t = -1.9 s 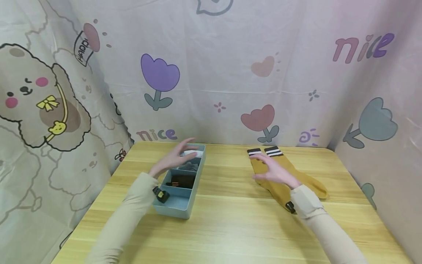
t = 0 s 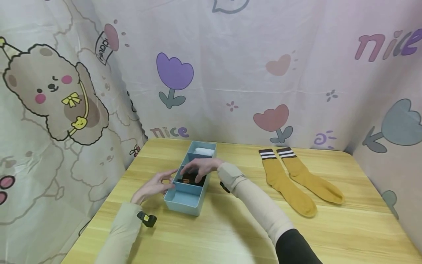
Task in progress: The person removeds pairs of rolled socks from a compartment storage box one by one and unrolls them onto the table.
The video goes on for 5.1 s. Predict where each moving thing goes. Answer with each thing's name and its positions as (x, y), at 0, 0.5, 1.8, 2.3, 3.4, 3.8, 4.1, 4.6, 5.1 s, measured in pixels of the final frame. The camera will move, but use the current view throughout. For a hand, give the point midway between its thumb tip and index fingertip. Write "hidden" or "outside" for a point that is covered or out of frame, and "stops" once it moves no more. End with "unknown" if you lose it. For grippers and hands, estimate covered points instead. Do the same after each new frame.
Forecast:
light blue compartment storage box: (193, 178) (192, 178) (188, 180) (183, 180) stops
brown sock with orange trim: (192, 179) (189, 179) (185, 176) (191, 171) (229, 190) (235, 189) (236, 185) (235, 182) (235, 196)
left hand: (171, 179) (171, 179) (165, 179) (160, 180) (195, 180) (222, 185) (226, 183) (225, 181) (226, 187)
right hand: (183, 180) (182, 183) (178, 174) (184, 170) (225, 189) (232, 189) (236, 187) stops

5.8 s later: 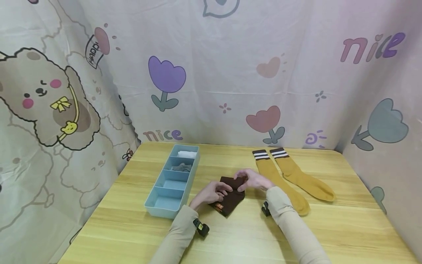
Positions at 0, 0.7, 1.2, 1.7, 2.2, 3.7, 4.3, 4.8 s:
right hand: (233, 188) (232, 180) (231, 182) (231, 175) (230, 177) (228, 168) stops

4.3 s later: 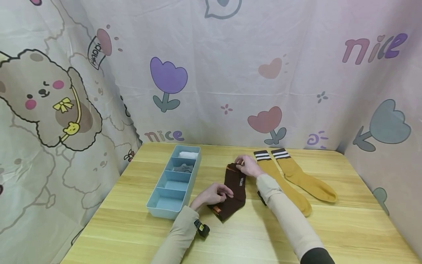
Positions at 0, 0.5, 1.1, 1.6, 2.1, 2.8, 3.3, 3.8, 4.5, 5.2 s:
brown sock with orange trim: (235, 191) (236, 192) (236, 191) (235, 190) (233, 192) (226, 185) (225, 181) (225, 178) (224, 176) (224, 174)
left hand: (224, 199) (224, 200) (223, 200) (224, 200) (220, 201) (221, 194) (218, 186) (218, 180) (215, 172) (211, 164)
right hand: (232, 166) (233, 169) (236, 171) (234, 166) (237, 169) (242, 175) (243, 182) (244, 188) (238, 186) (234, 188)

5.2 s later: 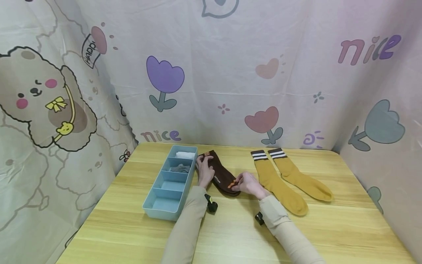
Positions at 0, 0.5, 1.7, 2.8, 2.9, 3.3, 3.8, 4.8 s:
brown sock with orange trim: (221, 175) (221, 173) (220, 168) (237, 167) (237, 168) (237, 168) (237, 165) (239, 164)
left hand: (208, 164) (206, 161) (208, 153) (224, 157) (225, 158) (227, 164) (226, 164) (229, 163)
right hand: (231, 188) (230, 188) (225, 188) (246, 181) (248, 182) (241, 179) (233, 183) (235, 183)

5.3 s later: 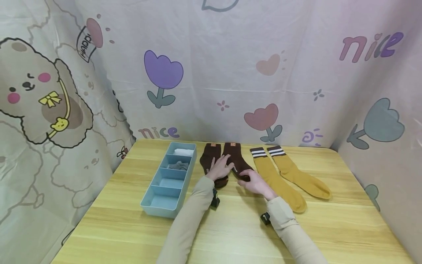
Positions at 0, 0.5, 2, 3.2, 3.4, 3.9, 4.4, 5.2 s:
light blue compartment storage box: (171, 179) (171, 179) (171, 179) (171, 179) (170, 180) (170, 186) stops
brown sock with orange trim: (208, 162) (215, 168) stops
pair of gray socks: (179, 166) (179, 166) (179, 166) (179, 166) (179, 166) (179, 166) (179, 166) (176, 174)
left hand: (228, 160) (228, 155) (178, 159) (153, 175) (152, 176) (150, 184) (150, 185) (149, 187)
right hand: (236, 180) (246, 176) (259, 176) (249, 175) (243, 174) (215, 170) (184, 166) (165, 172)

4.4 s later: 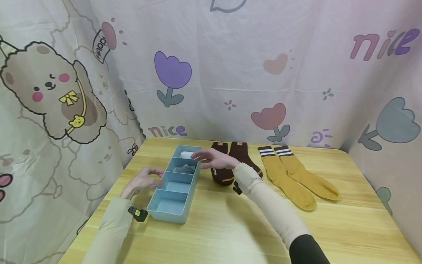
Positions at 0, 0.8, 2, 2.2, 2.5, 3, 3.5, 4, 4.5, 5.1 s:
pair of gray socks: (185, 169) (183, 170) (182, 171) (182, 171) (181, 168) (184, 163) (197, 174) (227, 194) (244, 205) (242, 214)
left hand: (158, 181) (158, 183) (159, 183) (159, 183) (159, 182) (161, 175) (183, 179) (216, 193) (231, 207) (227, 216)
right hand: (191, 163) (173, 169) (173, 174) (173, 174) (172, 171) (174, 162) (197, 172) (224, 193) (243, 206) (247, 210)

